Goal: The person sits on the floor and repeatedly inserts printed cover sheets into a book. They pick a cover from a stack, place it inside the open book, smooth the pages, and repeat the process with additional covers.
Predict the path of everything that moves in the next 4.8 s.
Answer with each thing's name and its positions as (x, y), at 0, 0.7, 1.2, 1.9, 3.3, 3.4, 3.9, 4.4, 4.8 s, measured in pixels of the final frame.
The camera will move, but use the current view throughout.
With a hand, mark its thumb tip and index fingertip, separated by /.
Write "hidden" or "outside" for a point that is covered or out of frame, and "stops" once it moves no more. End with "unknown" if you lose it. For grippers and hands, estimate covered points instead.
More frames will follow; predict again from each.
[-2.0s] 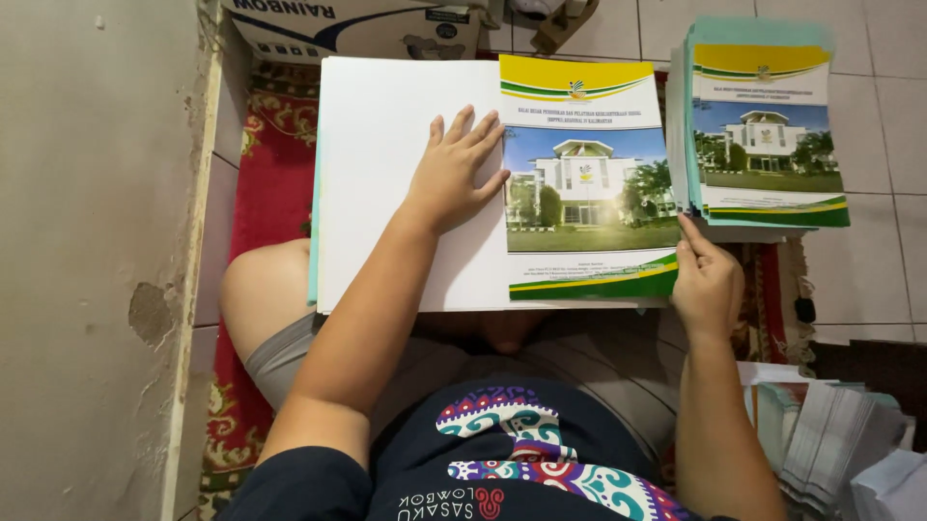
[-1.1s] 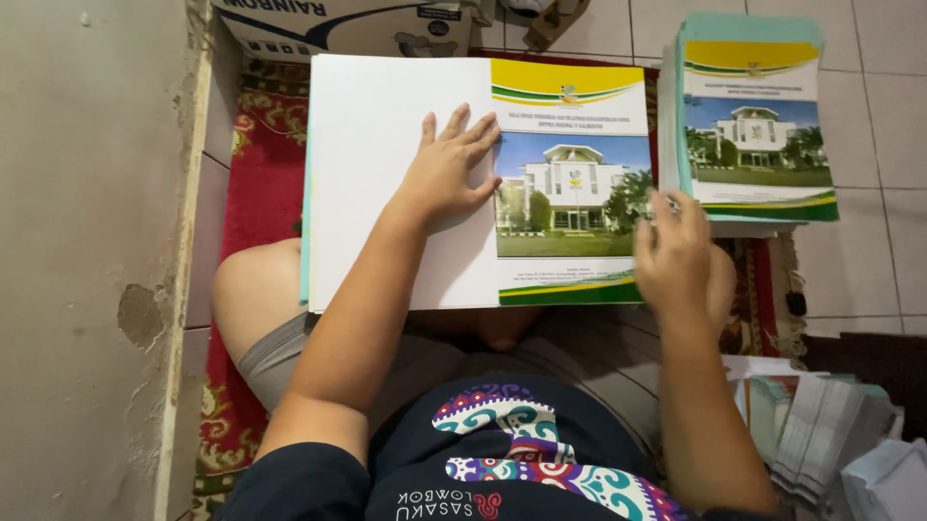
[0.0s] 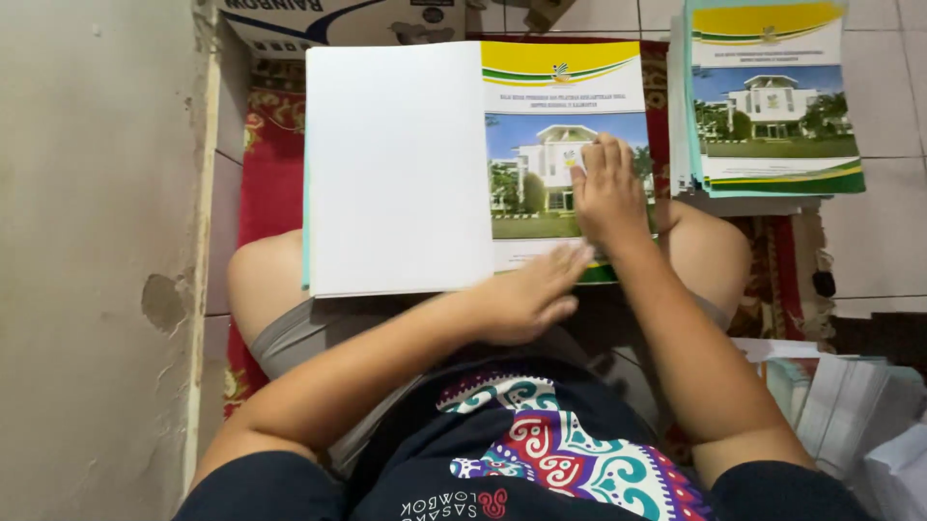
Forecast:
yellow-green cover with building photo: (568, 162) (563, 170) (563, 170) (563, 170) (566, 148) (572, 145) (399, 162) hidden hidden
left hand: (564, 291)/(584, 243) (508, 121)/(489, 77) (528, 133)/(513, 87) (496, 172)/(497, 117) (496, 184)/(488, 126) (492, 176)/(489, 126) (256, 130)/(268, 63) (475, 143)/(471, 102) (475, 136)/(467, 93)
right hand: (572, 170)/(583, 154) (557, 73)/(566, 33) (618, 181)/(644, 144) (621, 188)/(645, 148) (615, 157)/(614, 135) (567, 170)/(581, 135) (482, 220)/(484, 170) (486, 212)/(483, 164) (476, 94)/(479, 48)

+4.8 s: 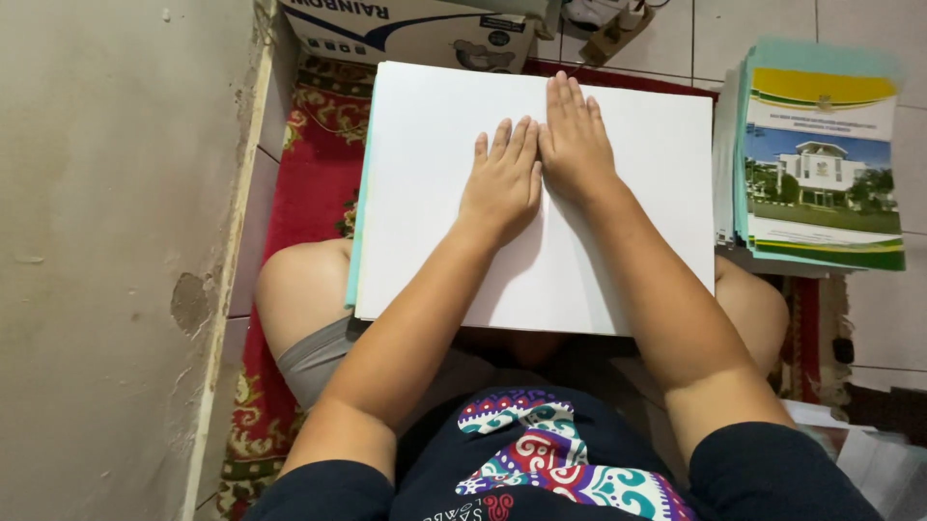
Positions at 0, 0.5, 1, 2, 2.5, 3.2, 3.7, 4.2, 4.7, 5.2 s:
left hand: (537, 170)/(534, 126) (537, 162)/(532, 122) (536, 163)/(528, 123) (573, 83)/(563, 61) (540, 161)/(533, 118) (547, 155)/(525, 111) (552, 164)/(536, 119) (577, 187)/(574, 145) (580, 94)/(562, 47) (536, 166)/(521, 120)
right hand: (543, 128)/(552, 82) (532, 238)/(546, 188) (567, 122)/(590, 83) (653, 183)/(681, 143) (649, 185)/(676, 147) (537, 89)/(554, 44) (642, 177)/(699, 145) (648, 185)/(698, 152) (650, 180)/(700, 146) (571, 227)/(596, 178)

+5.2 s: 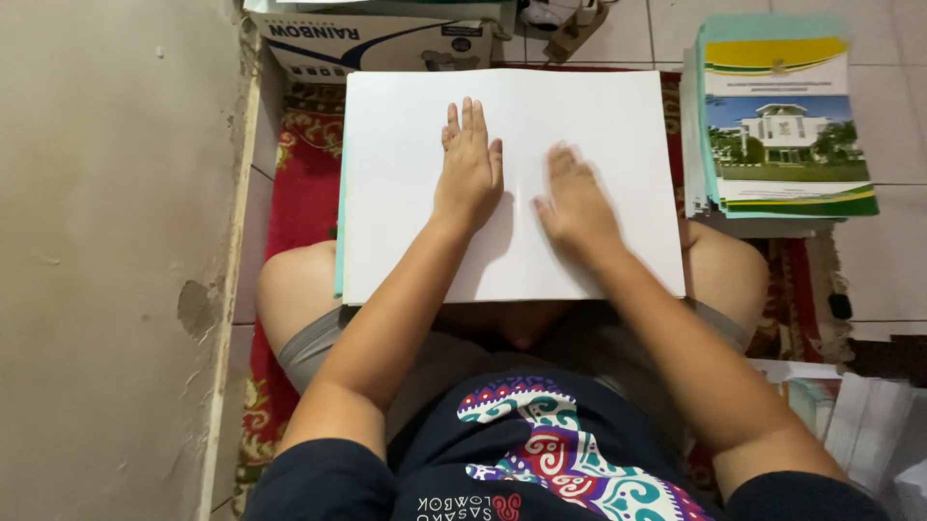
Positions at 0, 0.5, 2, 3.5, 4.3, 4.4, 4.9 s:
left hand: (496, 143)/(478, 104) (479, 150)/(466, 104) (532, 162)/(532, 131) (531, 166)/(536, 134) (533, 166)/(536, 130) (529, 167)/(533, 128) (535, 159)/(539, 127)
right hand: (536, 197)/(554, 149) (519, 89)/(533, 53) (709, 240)/(722, 243) (713, 233)/(717, 236) (716, 234)/(721, 234) (721, 240)/(727, 239) (862, 212)/(901, 218)

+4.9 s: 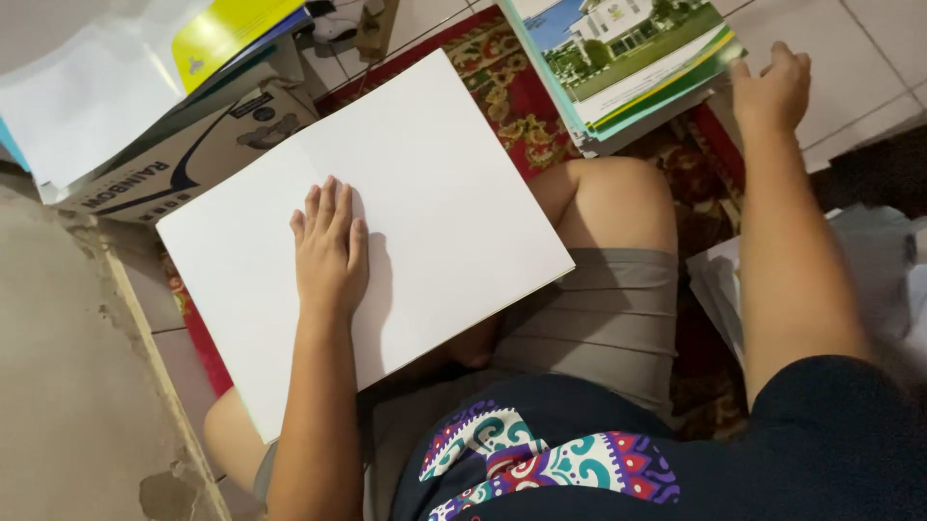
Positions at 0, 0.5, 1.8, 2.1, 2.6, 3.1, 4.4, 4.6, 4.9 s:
yellow-green cover with building photo: (620, 26) (613, 20) (479, 170) (479, 170) (479, 170) (496, 192) (442, 201) (437, 193) (442, 199)
yellow-green cover with building photo: hidden hidden (679, 23) (675, 29) (656, 19) stops
left hand: (356, 224)/(346, 187) (351, 227)/(342, 190) (357, 227)/(339, 190) (355, 224)/(340, 187) (357, 227)/(340, 190) (357, 230)/(335, 192) (450, 261)/(426, 214) (508, 373)/(506, 322) (378, 211)/(344, 177)
right hand: (736, 61)/(778, 46) (718, 61)/(749, 48) (799, 62)/(807, 62) (795, 71)/(809, 75) (738, 60)/(785, 32) (602, 152)/(583, 135) (447, 224)/(432, 198) stops

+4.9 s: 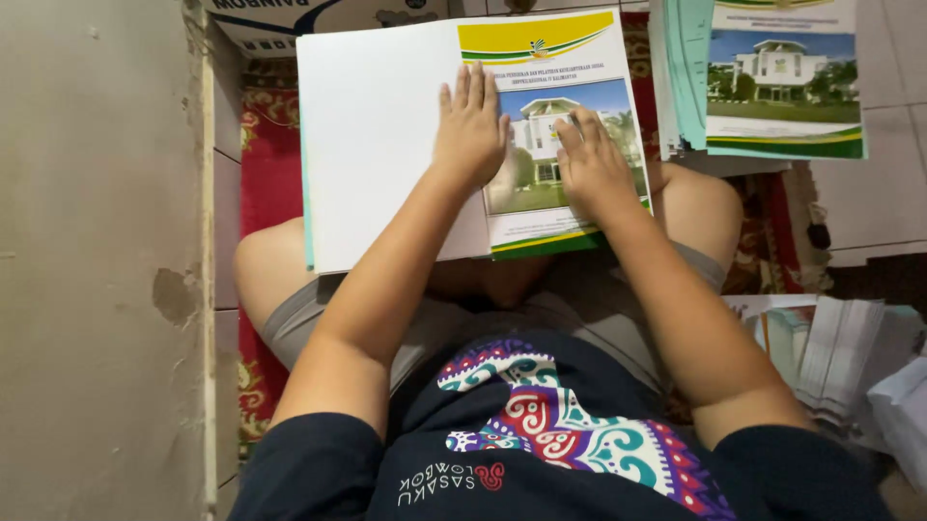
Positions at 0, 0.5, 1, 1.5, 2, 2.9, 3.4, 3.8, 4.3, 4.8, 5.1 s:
yellow-green cover with building photo: (555, 135) (555, 135) (555, 135) (555, 135) (555, 135) (570, 95) hidden hidden hidden hidden hidden
left hand: (514, 110)/(495, 69) (502, 116)/(490, 73) (505, 115)/(491, 74) (530, 35)/outside (492, 184)/(489, 127) (474, 167)/(478, 122) (289, 132)/(285, 81) (458, 128)/(444, 93) (450, 130)/(441, 93) (450, 130)/(443, 95) (504, 169)/(498, 132)
right hand: (563, 154)/(559, 126) (529, 49)/(539, 10) (624, 196)/(649, 156) (624, 202)/(647, 161) (631, 182)/(650, 148) (516, 166)/(513, 132) (473, 192)/(467, 153) (476, 186)/(469, 139) (447, 59)/(458, 15) (533, 117)/(550, 76) (546, 120)/(562, 79)

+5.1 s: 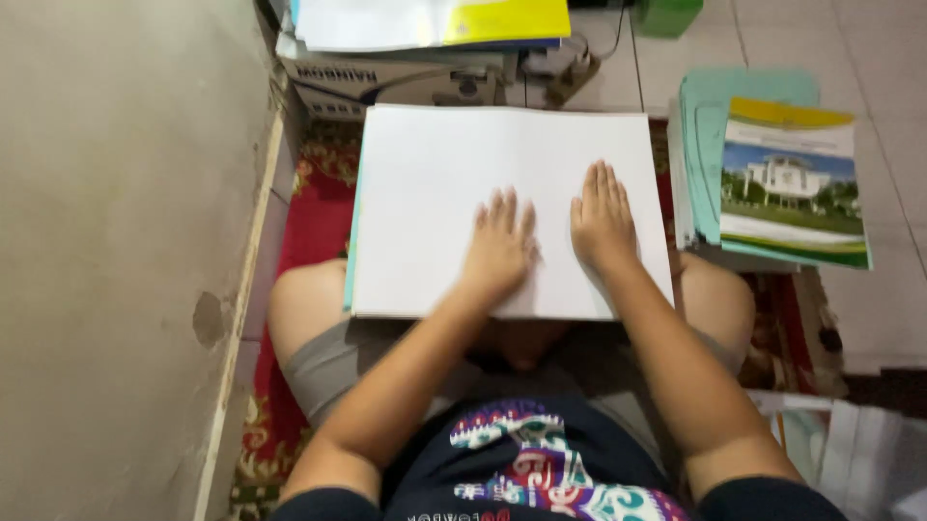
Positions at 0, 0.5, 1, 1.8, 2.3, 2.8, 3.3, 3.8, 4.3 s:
left hand: (535, 238)/(532, 205) (531, 135)/(516, 104) (519, 184)/(518, 152) (515, 182)/(514, 149) (530, 208)/(517, 174) (525, 159)/(520, 131) (513, 162)/(505, 132) (487, 191)/(477, 154) (475, 188)/(461, 150)
right hand: (576, 201)/(592, 170) (575, 199)/(591, 168) (580, 208)/(613, 175) (576, 120)/(607, 93) (556, 201)/(581, 166) (556, 199)/(573, 164) (556, 199)/(576, 165) (502, 221)/(505, 183) (514, 118)/(534, 87)

